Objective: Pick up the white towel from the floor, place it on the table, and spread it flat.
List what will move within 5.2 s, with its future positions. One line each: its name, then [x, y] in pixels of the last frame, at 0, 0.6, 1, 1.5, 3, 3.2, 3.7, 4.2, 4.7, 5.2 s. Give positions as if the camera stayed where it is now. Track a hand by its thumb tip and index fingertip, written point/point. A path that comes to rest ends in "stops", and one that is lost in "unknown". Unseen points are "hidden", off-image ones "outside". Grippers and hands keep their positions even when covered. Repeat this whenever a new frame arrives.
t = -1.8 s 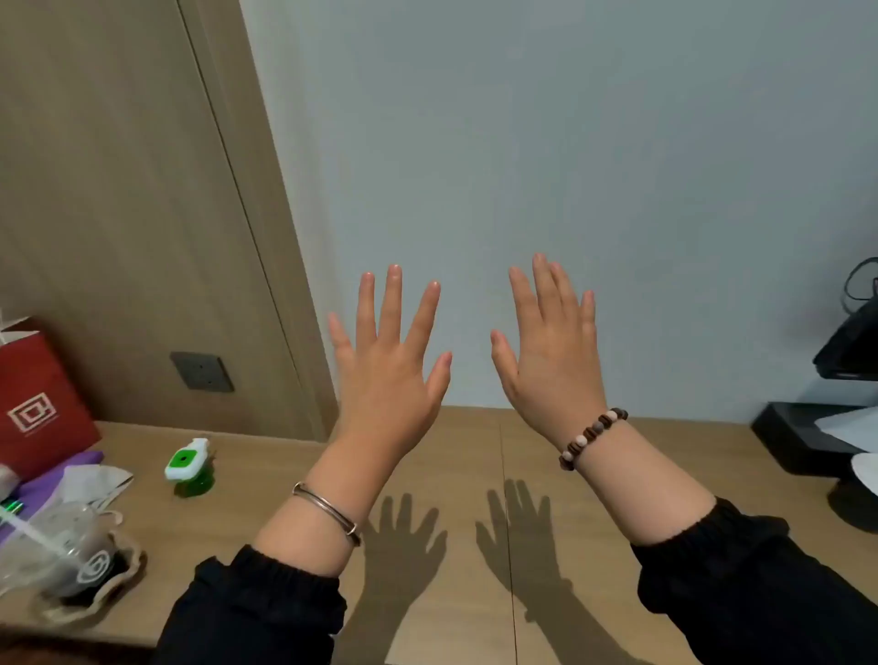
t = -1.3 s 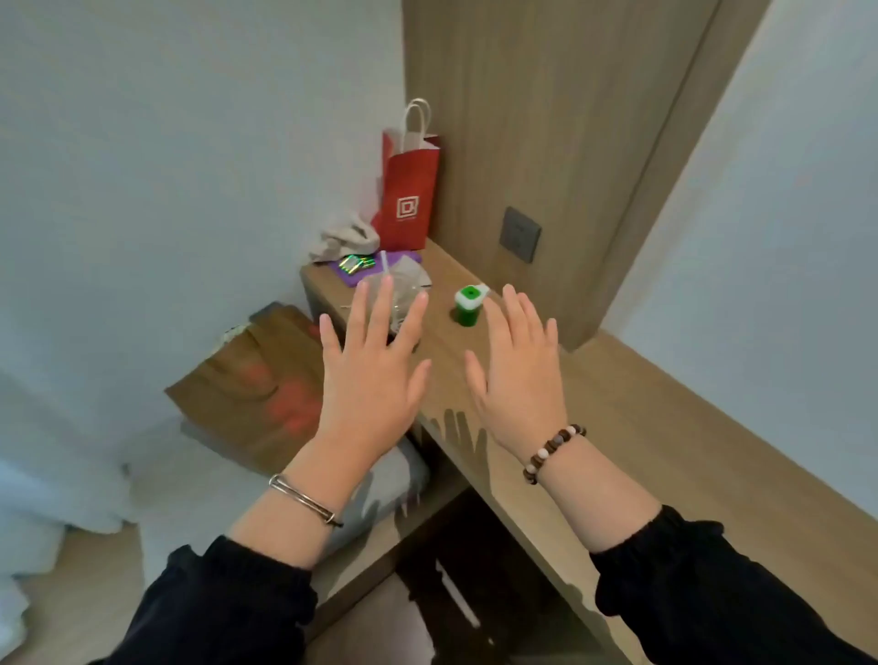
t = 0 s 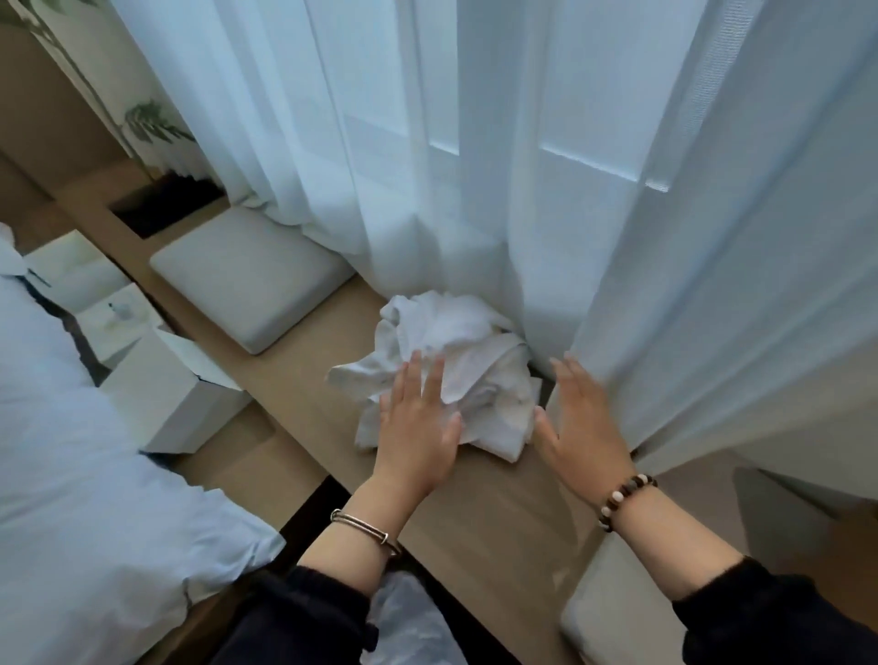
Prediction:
white towel: [436, 370] [436, 370] [436, 370] [436, 370] hidden hidden [418, 396] [412, 369] [422, 336] [451, 312]
white towel: [464, 357] [464, 357] [462, 351] [482, 313] [476, 199] [463, 246] [469, 304] [463, 319] [478, 313] [468, 336]
left hand: [457, 409]/[437, 346] [430, 354]/[428, 343] [443, 336]/[442, 336] [485, 238]/[482, 234] [483, 81]/[502, 73] [467, 164]/[475, 161] [410, 339]/[395, 325] [409, 338]/[409, 340] [432, 252]/[434, 260] [452, 247]/[448, 210]
right hand: [533, 408]/[552, 359] [432, 391]/[460, 380] [448, 387]/[449, 392] [494, 285]/[514, 262] [557, 113]/[557, 96] [546, 190]/[540, 189] [538, 297]/[542, 291] [438, 353]/[456, 323] [478, 311]/[505, 282] [478, 226]/[484, 235]

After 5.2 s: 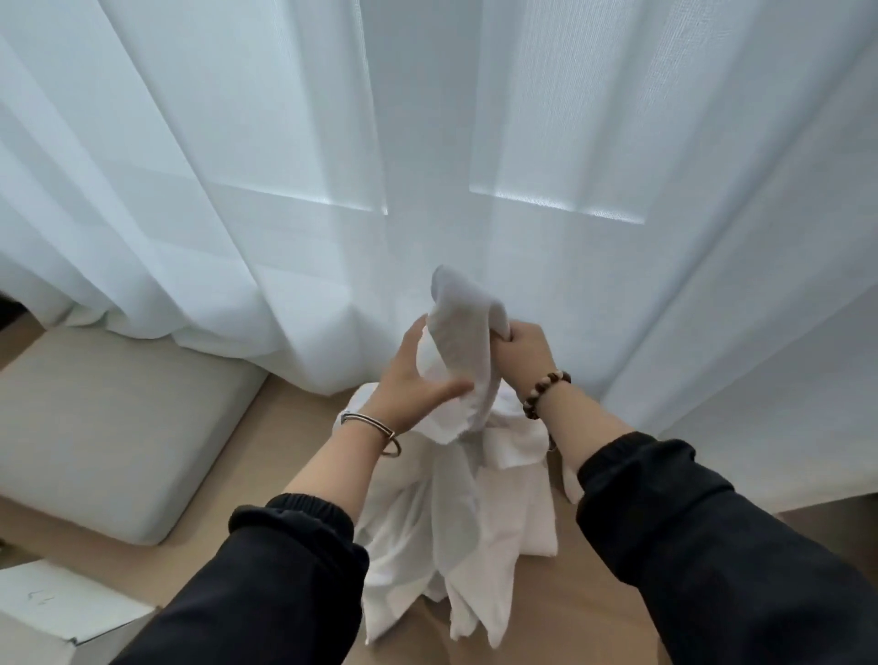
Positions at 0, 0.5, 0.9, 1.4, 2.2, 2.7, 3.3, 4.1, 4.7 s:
white towel: [453, 432] [463, 413] [537, 308] outside hidden hidden hidden hidden hidden
left hand: [468, 378]/[436, 320] [511, 283]/[481, 287] [647, 122]/[607, 135] outside unknown
right hand: [481, 331]/[503, 350] [553, 277]/[528, 226] [536, 272]/[551, 242] outside unknown

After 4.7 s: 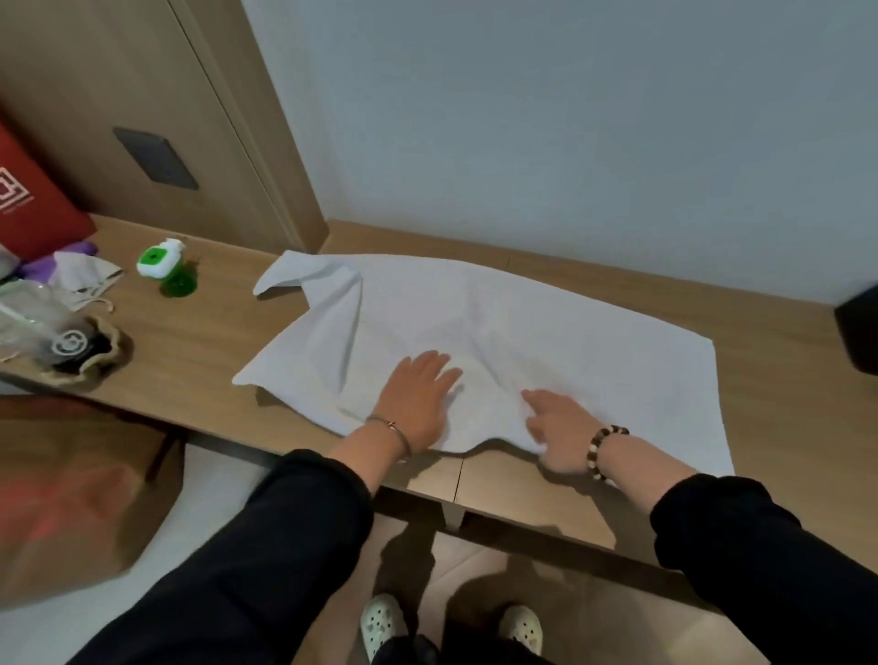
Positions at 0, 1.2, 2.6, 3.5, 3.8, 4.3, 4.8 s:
white towel: [494, 357] [502, 385] [479, 426] [475, 400] [480, 404] [472, 437] [488, 438]
left hand: [443, 393]/[457, 361] [493, 385]/[493, 364] [500, 428]/[494, 384] [501, 433]/[500, 395] [501, 430]/[499, 401] [542, 444]/[543, 407] [543, 445]/[542, 406]
right hand: [540, 454]/[528, 435] [525, 400]/[533, 367] [567, 422]/[566, 413] [643, 362]/[659, 327] [589, 406]/[609, 389] [660, 428]/[672, 457] [686, 385]/[676, 355]

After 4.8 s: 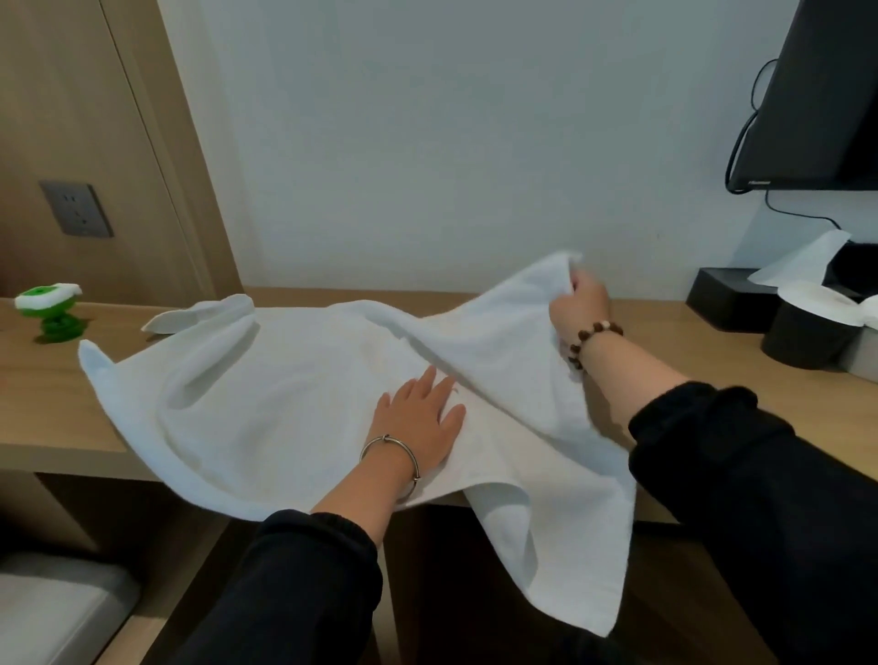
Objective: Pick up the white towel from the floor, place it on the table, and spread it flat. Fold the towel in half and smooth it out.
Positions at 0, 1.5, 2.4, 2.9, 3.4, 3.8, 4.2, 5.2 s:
white towel: [398, 411] [402, 436] [409, 432] [419, 429] [446, 439] [465, 427] [437, 421] [394, 422]
left hand: [456, 402]/[451, 372] [410, 384]/[396, 357] [406, 381]/[391, 355] [408, 383]/[393, 355] [458, 400]/[441, 370] [323, 400]/[318, 384] [190, 419]/[163, 425] [253, 399]/[244, 374]
right hand: [565, 302]/[549, 281] [491, 315]/[488, 309] [496, 344]/[502, 341] [458, 365]/[462, 344] [509, 381]/[505, 359] [382, 392]/[382, 367] [378, 391]/[382, 366] [337, 321]/[355, 305]

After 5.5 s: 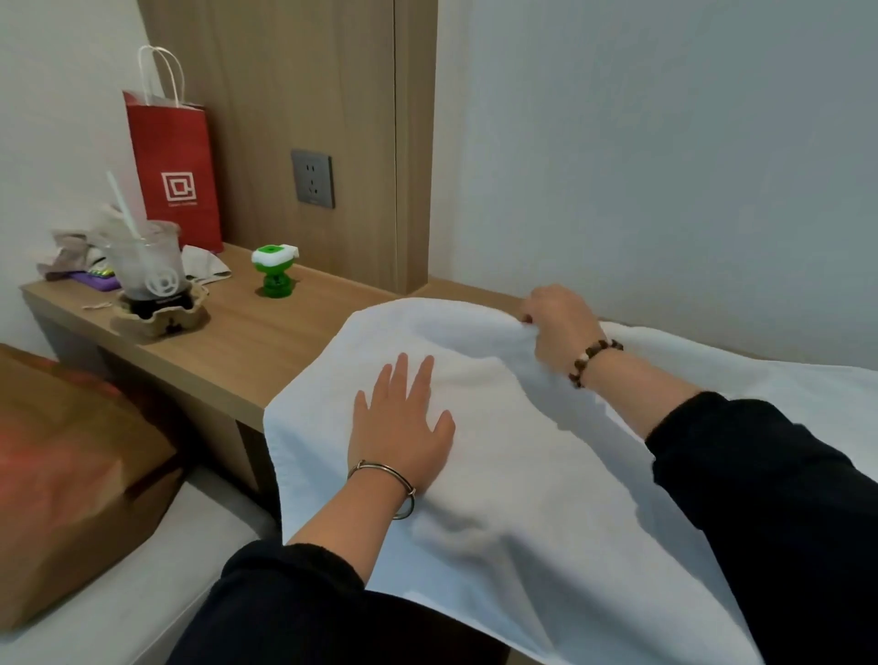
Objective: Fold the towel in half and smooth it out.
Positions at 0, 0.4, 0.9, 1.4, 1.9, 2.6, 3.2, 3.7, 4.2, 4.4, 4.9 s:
white towel: [576, 473] [586, 486] [561, 484] [554, 474] [563, 478] [552, 462] [564, 466] [625, 479] [621, 491] [600, 479] [530, 427]
left hand: [441, 406]/[424, 348] [440, 419]/[455, 365] [440, 420]/[447, 371] [442, 423]/[447, 381] [444, 423]/[449, 387] [457, 342]/[450, 313] [515, 355]/[512, 337] [621, 378]/[621, 353] [589, 385]/[579, 379] [516, 378]/[511, 351] [449, 327]/[447, 321]
right hand: [548, 330]/[532, 330] [505, 371]/[504, 389] [474, 373]/[487, 362] [490, 323]/[491, 328] [475, 382]/[482, 358] [530, 369]/[536, 348] [597, 366]/[597, 348] [669, 386]/[663, 362] [665, 399]/[679, 382] [565, 384]/[573, 355] [505, 323]/[507, 332]

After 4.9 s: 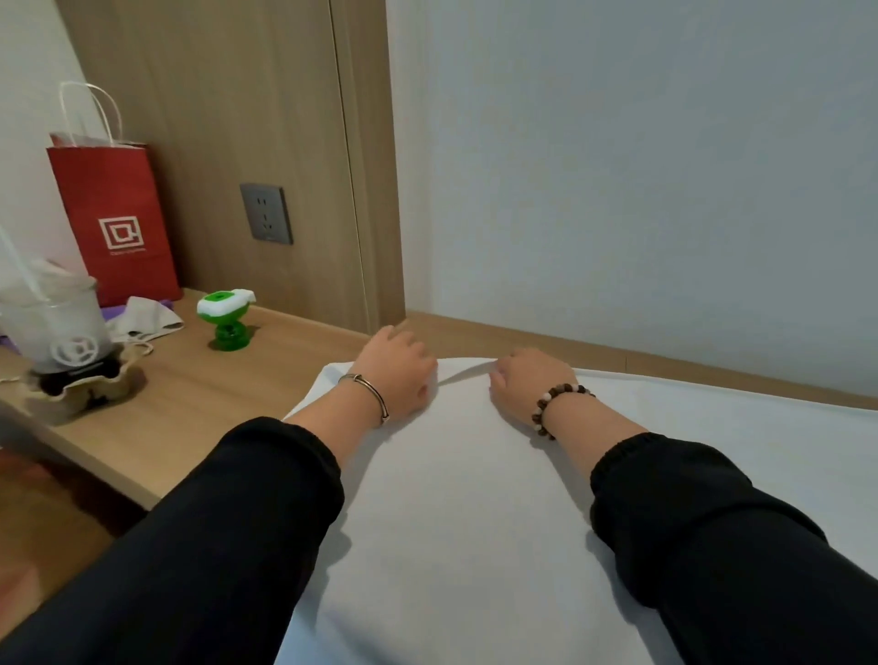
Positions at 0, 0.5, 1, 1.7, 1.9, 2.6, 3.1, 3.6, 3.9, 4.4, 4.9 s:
white towel: [535, 500] [512, 475] [517, 479] [585, 583] [585, 583] [585, 583] [585, 583] [667, 664] outside [812, 635] outside
left hand: [427, 376]/[426, 366] [380, 335]/[374, 338] [408, 371]/[409, 351] [430, 500]/[422, 476] [398, 535]/[398, 478] [478, 574]/[495, 512] [300, 614]/[265, 542] [216, 577]/[172, 631] [437, 478]/[422, 528] outside/[704, 614] [650, 609]/[642, 525]
right hand: [495, 365]/[499, 374] [484, 369]/[474, 369] [475, 377]/[477, 369] [467, 493]/[483, 457] [559, 528]/[566, 471] [824, 661]/[826, 581] [510, 623]/[509, 538] [509, 612]/[513, 536] [683, 542]/[650, 520] outside outside

